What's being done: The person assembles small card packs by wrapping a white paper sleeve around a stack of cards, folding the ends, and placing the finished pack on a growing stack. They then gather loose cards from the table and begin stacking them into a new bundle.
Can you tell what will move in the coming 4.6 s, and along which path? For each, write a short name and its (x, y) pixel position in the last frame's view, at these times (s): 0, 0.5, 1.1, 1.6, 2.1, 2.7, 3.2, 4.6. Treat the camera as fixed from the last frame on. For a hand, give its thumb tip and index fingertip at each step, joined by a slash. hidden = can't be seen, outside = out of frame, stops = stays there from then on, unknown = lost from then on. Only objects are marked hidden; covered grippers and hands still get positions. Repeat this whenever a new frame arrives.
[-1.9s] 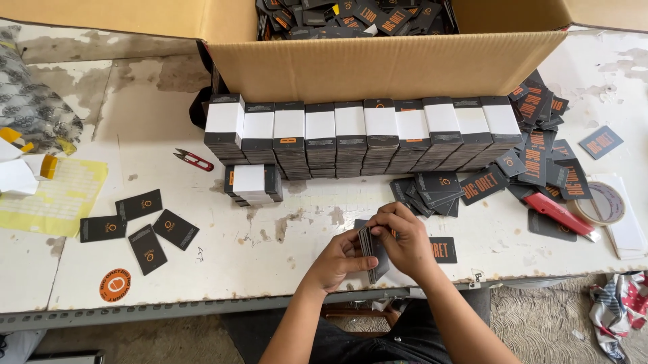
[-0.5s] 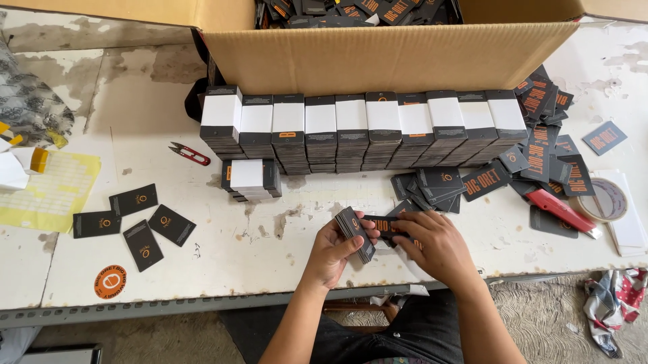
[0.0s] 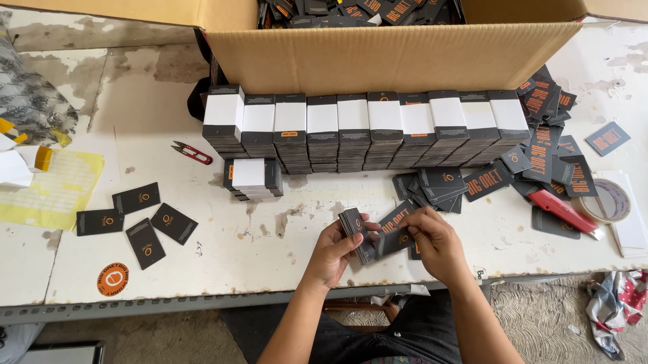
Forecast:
stack of black cards: (356, 236) (371, 250) (367, 249) (370, 256) (356, 238) (367, 253) (367, 248) (370, 258)
black card with orange print: (395, 241) (379, 246) hidden hidden hidden hidden hidden hidden
black card with orange print: (397, 218) (397, 218) (397, 218) (397, 218) (397, 218) (397, 218) (397, 218) (391, 261)
left hand: (363, 235)/(366, 218) (376, 255)/(376, 238) (381, 259)/(380, 236) (384, 275)/(382, 245) (365, 246)/(365, 219) (370, 260)/(374, 240) (378, 259)/(381, 238) (380, 273)/(384, 247)
right hand: (410, 224)/(399, 227) (374, 234)/(380, 211) (366, 292)/(372, 243) (366, 302)/(383, 259) (386, 250)/(390, 241) (385, 219)/(378, 222) (375, 282)/(370, 236) (396, 232)/(389, 235)

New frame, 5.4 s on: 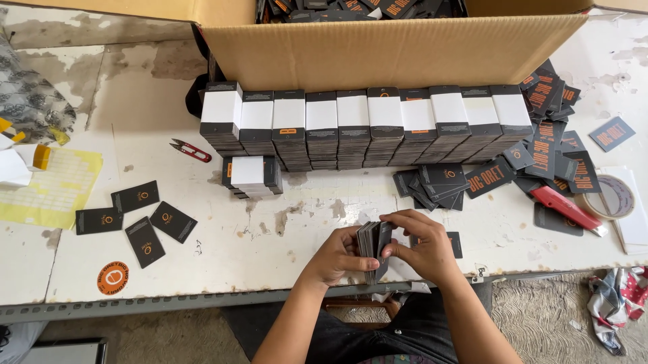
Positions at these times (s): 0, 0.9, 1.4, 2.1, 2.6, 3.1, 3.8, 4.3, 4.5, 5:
stack of black cards: (370, 251) (360, 236) (371, 253) (368, 242) (365, 240) (369, 254) (369, 247) (368, 247) stops
black card with orange print: (451, 245) (451, 245) (451, 245) (433, 244) (378, 236) hidden hidden hidden hidden hidden
black card with orange print: hidden hidden hidden hidden hidden hidden hidden (425, 223) (432, 223) (380, 239)
left hand: (377, 267)/(378, 243) (371, 251)/(371, 221) (379, 263)/(383, 235) (382, 257)/(380, 227) (379, 258)/(375, 229) (377, 264)/(383, 237) (381, 264)/(383, 233) (378, 263)/(382, 232) (380, 264)/(381, 232) (375, 259)/(376, 228)
right hand: (378, 251)/(383, 216) (377, 255)/(373, 236) (365, 287)/(393, 261) (435, 258)/(431, 231) (382, 242)/(380, 231) (367, 291)/(383, 258) (417, 213)/(426, 194) (416, 230)/(429, 207) (425, 225)/(423, 216) (395, 245)/(396, 231)

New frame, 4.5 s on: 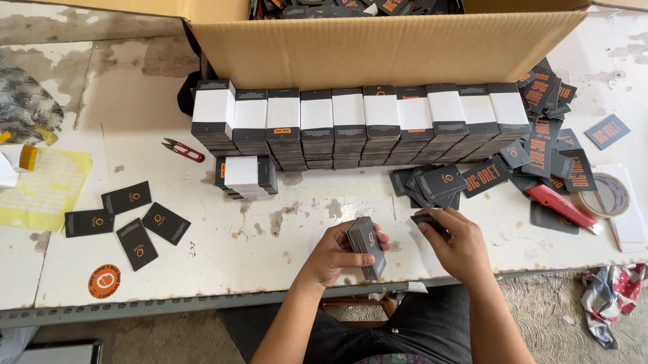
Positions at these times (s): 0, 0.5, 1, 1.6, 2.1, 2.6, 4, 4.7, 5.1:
black card with orange print: (430, 223) (377, 239) (371, 239) hidden hidden hidden hidden hidden hidden
black card with orange print: (441, 182) (441, 182) (441, 182) (441, 182) (422, 226) (375, 237) hidden hidden hidden
black card with orange print: hidden hidden hidden hidden (444, 191) (444, 191) (384, 234) (371, 238) hidden
left hand: (377, 266)/(379, 233) (373, 260)/(373, 228) (371, 258)/(376, 232) (372, 256)/(354, 194) (369, 248)/(367, 214) stops
right hand: (423, 225)/(421, 216) (393, 245)/(394, 231) (379, 253)/(381, 244) (414, 208)/(428, 188) (458, 233)/(450, 231) (395, 261)/(377, 242) (402, 254)/(403, 258) (395, 253)/(393, 239) (403, 241)/(416, 215)

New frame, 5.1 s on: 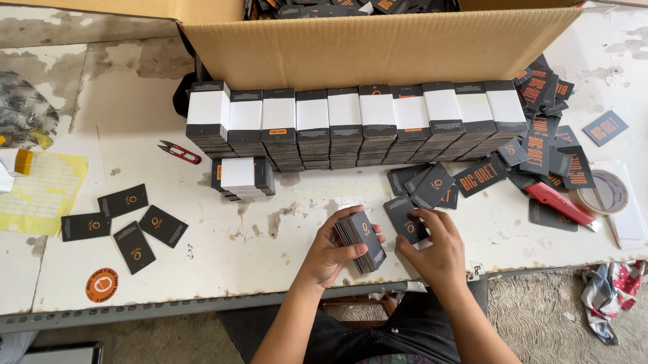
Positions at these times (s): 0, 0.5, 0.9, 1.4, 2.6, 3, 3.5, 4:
stack of black cards: (360, 242) (362, 252) (362, 256) (364, 250) (359, 243) (351, 246) (356, 248) (358, 245)
black card with orange print: (406, 219) (397, 258) (381, 255) hidden hidden hidden hidden hidden
black card with orange print: (432, 187) (432, 187) (432, 187) (432, 187) (432, 186) (360, 233) (364, 241) hidden
black card with orange print: hidden hidden hidden hidden hidden (429, 182) (429, 182) (416, 201)
left hand: (368, 253)/(363, 210) (373, 264)/(378, 223) (369, 266)/(374, 227) (368, 247)/(373, 216) (370, 261)/(367, 225) (359, 249)/(363, 228) (364, 253)/(370, 232) (364, 256)/(368, 228)
right hand: (401, 240)/(414, 214) (411, 251)/(410, 243) (376, 248)/(377, 207) (375, 294)/(375, 237) (414, 212)/(412, 202) (374, 261)/(367, 252) (366, 284)/(374, 263) (423, 208)/(420, 190)

